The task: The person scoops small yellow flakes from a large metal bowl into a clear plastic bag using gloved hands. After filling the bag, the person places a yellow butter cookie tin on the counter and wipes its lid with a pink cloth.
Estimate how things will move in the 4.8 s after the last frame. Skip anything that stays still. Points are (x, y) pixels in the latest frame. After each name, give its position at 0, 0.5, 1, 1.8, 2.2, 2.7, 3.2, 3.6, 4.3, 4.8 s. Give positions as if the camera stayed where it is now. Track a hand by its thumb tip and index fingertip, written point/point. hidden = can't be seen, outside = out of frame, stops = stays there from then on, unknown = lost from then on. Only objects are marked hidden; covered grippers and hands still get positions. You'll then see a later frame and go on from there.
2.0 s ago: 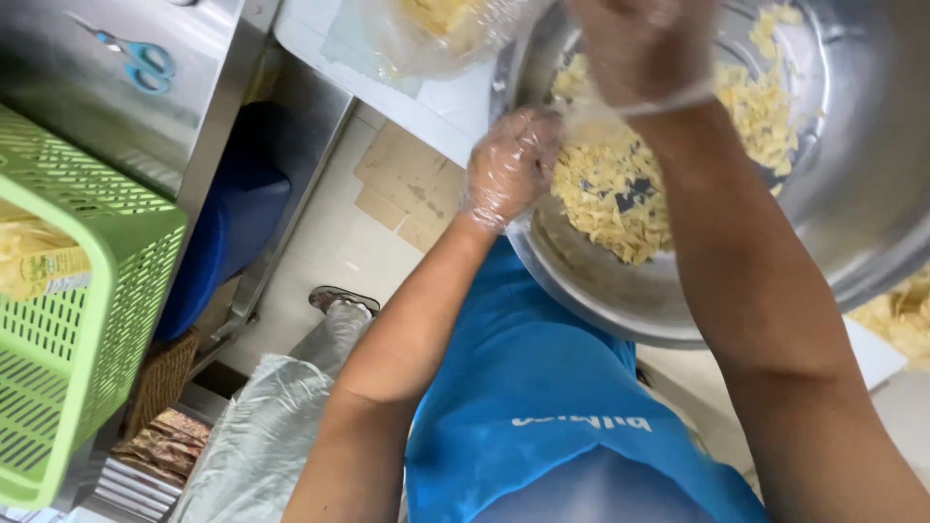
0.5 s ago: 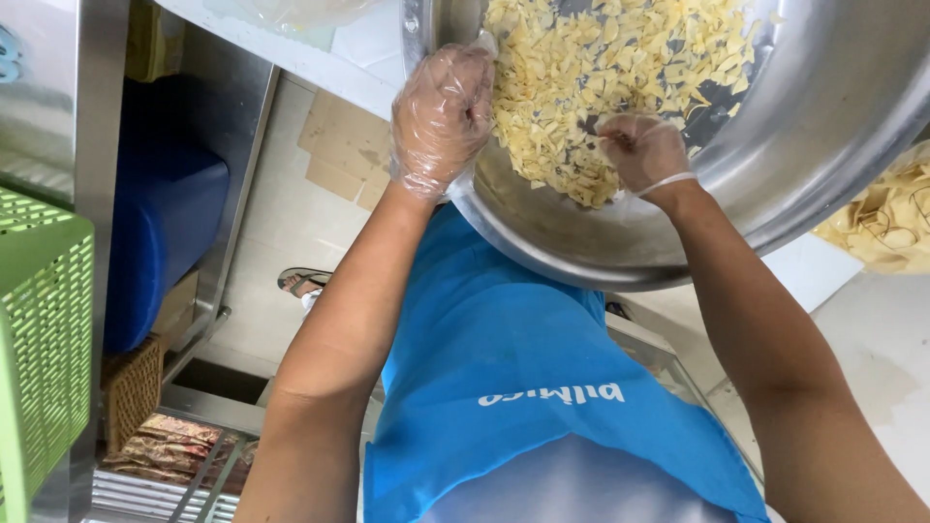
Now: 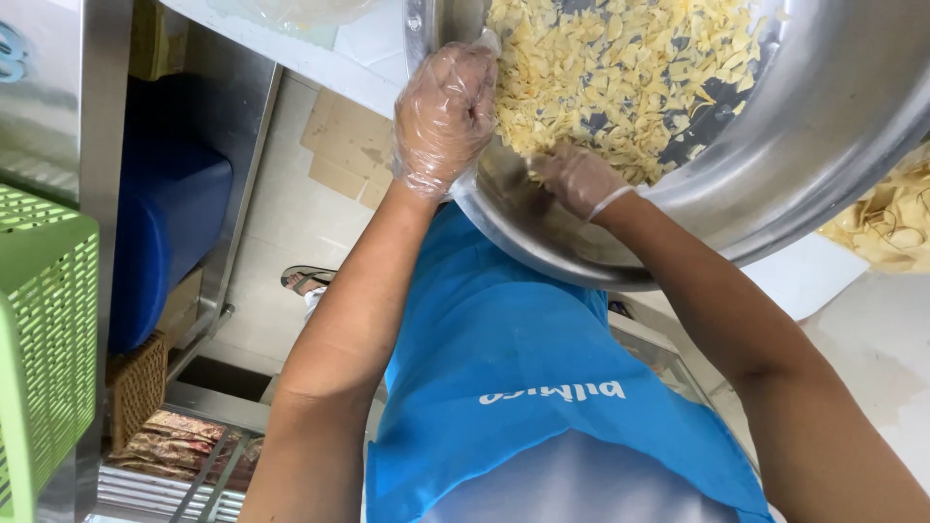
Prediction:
large metal bowl: (661, 73) (666, 56) (686, 32) (684, 71) (678, 81) (680, 69) (679, 27) (681, 54) (679, 59) (670, 59)
pile of small yellow flakes: (603, 80) (590, 75) (593, 105) (608, 74) (600, 79) (606, 75) (587, 80) (587, 80) (621, 56) (624, 55)
left hand: (482, 73)/(489, 57) (466, 86)/(488, 51) (482, 85)/(497, 58) (484, 69)/(499, 55) stops
right hand: (549, 171)/(535, 169) (621, 85)/(617, 103) outside (608, 174)/(589, 165) (612, 167)/(610, 151) (591, 140)/(588, 137) outside (633, 57)/(635, 39) (562, 75)/(569, 96) (555, 76)/(557, 60)

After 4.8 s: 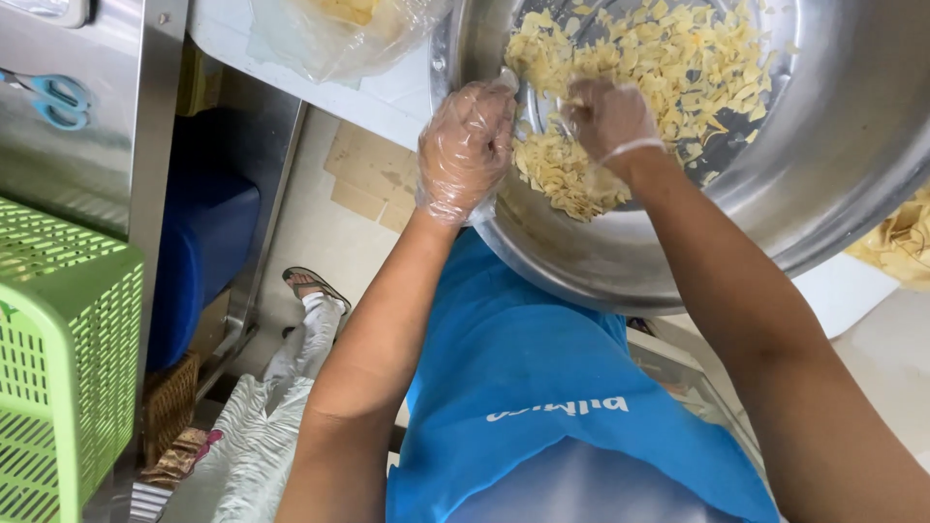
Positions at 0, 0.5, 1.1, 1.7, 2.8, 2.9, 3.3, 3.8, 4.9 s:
pile of small yellow flakes: (632, 87) (636, 89) (644, 88) (625, 96) (601, 133) (601, 133) (632, 96) (621, 107) (622, 105)
left hand: (502, 108)/(509, 88) (497, 114)/(507, 97) (504, 108)/(511, 92) (495, 113)/(509, 97) (487, 125)/(511, 91) (488, 118)/(510, 94) (495, 112)/(508, 92) stops
right hand: (567, 108)/(568, 92) (569, 72)/(562, 89) (592, 93)/(579, 94) (576, 79)/(570, 88) outside/(569, 8) unknown

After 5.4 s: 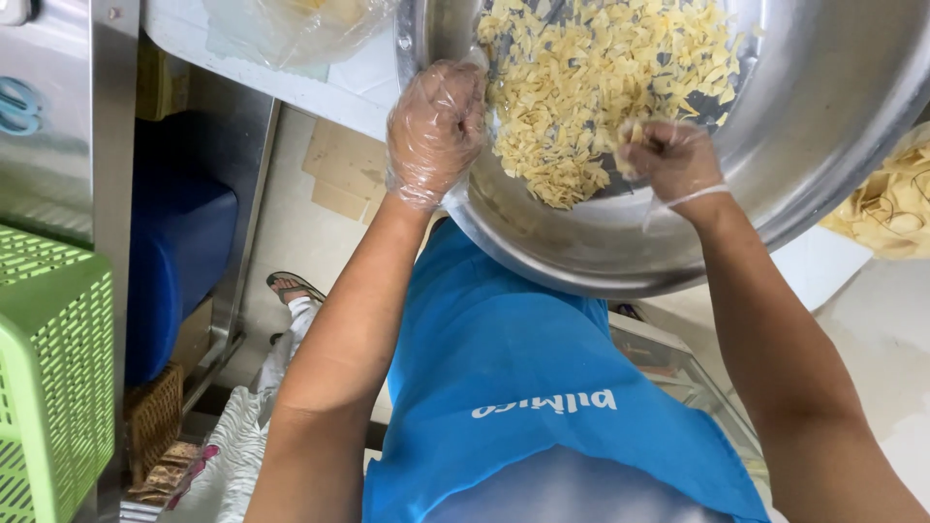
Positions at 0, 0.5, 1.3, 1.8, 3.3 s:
large metal bowl: (651, 80) (673, 38) (685, 42) (673, 61) (665, 76)
pile of small yellow flakes: (589, 84) (614, 80) (583, 84) (580, 92) (576, 94)
right hand: (625, 149)/(637, 166) outside (616, 124)/(611, 126) (634, 59)/(624, 63) (620, 112)/(611, 116)

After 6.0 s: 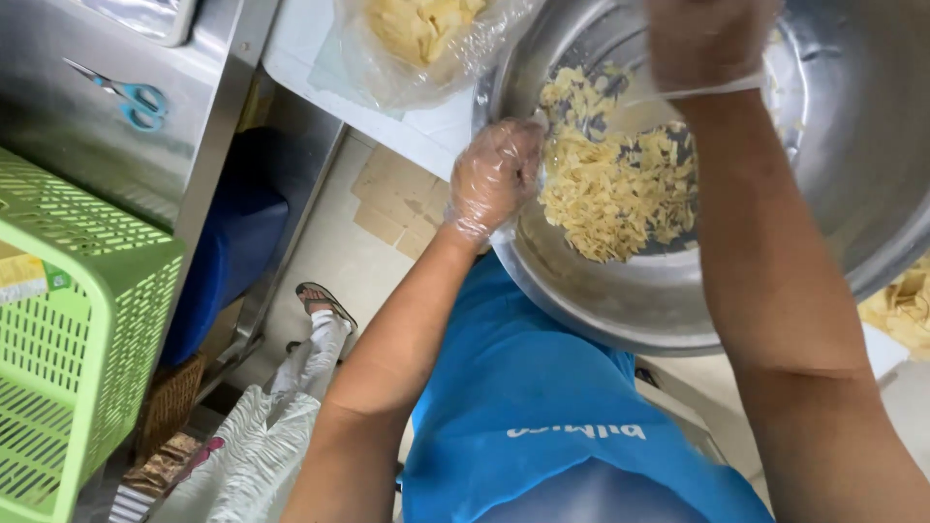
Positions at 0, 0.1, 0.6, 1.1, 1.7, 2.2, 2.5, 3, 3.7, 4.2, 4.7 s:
large metal bowl: (705, 131) (706, 136) (711, 163) (701, 169) (700, 173) (703, 171) (704, 170) (704, 175) (702, 175) (713, 146) (717, 166)
pile of small yellow flakes: (613, 182) (613, 182) (655, 157) (631, 165) (637, 170) (638, 172) (639, 173) (633, 173) (629, 173) (624, 191) (624, 191)
left hand: (533, 150)/(540, 149) (527, 164)/(543, 145) (522, 149)/(538, 148) (522, 146)/(537, 143) (530, 146)/(543, 137) (531, 147)/(545, 138) (522, 151)/(544, 142) (525, 149)/(545, 141) (534, 144)/(544, 137) (517, 158)/(542, 147) (514, 169)/(543, 151)
right hand: outside/(710, 33) (703, 27)/(726, 59) (607, 206)/(595, 186) (604, 187)/(606, 159) (608, 252)/(603, 258) (669, 241)/(686, 233) (677, 231)/(671, 233) (652, 245)/(653, 233) (693, 241)/(688, 235) (711, 59)/(723, 84) (704, 128)/(716, 139)

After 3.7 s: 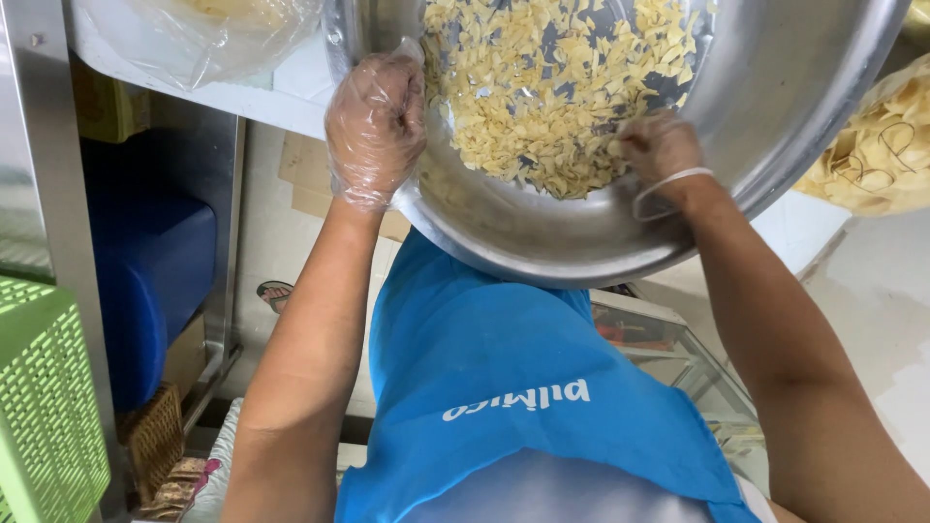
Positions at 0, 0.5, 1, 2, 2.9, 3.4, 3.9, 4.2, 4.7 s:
large metal bowl: (599, 73) (606, 35) (614, 59) (610, 59) (625, 31) outside (629, 34) (625, 64) (607, 83)
pile of small yellow flakes: (541, 87) (516, 113) (516, 113) (516, 113) (512, 97) (513, 113) (539, 149) (530, 153) (528, 148)
left hand: (406, 80)/(413, 68) (399, 101)/(419, 81) (398, 115)/(421, 86) (397, 109)/(415, 74) (389, 81)/(403, 48) (406, 57)/(406, 37) (410, 62)/(408, 46) (454, 124)/(452, 126) (465, 163)/(461, 171)
right hand: (620, 148)/(614, 143) outside (597, 16)/(611, 26) outside outside outside (567, 116)/(561, 119) (565, 159)/(556, 120) (521, 187)/(512, 154)

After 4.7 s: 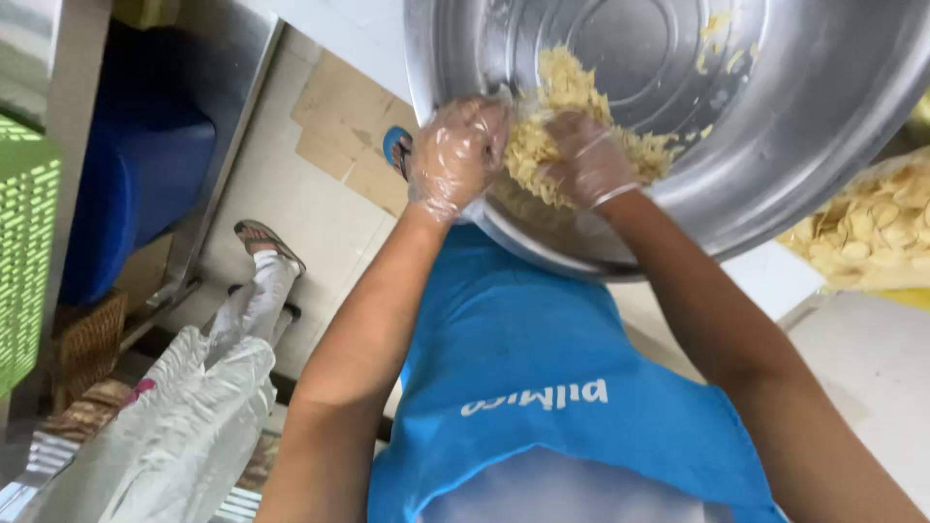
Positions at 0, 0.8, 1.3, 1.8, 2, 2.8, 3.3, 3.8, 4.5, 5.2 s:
large metal bowl: (661, 73) (669, 67) (667, 67) (667, 70) (673, 68) (668, 70) (672, 42) (682, 42) (670, 67) (675, 80)
pile of small yellow flakes: (559, 134) (562, 137) (564, 138) (557, 134) (576, 127) (553, 136) (577, 142) (577, 142) (577, 142) (553, 127)
left hand: (507, 118)/(500, 124) (493, 130)/(494, 136) (506, 118)/(496, 132) (506, 120)/(500, 129) (502, 122)/(497, 131) (498, 126)/(491, 139) (491, 146)/(500, 131) (492, 146)/(501, 142) (504, 116)/(507, 110) (495, 97)/(494, 100)
right hand: (542, 170)/(542, 136) (556, 127)/(550, 120) (614, 171)/(614, 156) (576, 136)/(565, 130) (528, 138)/(524, 134) (559, 130)/(554, 123) (610, 20)/(609, 0) unknown

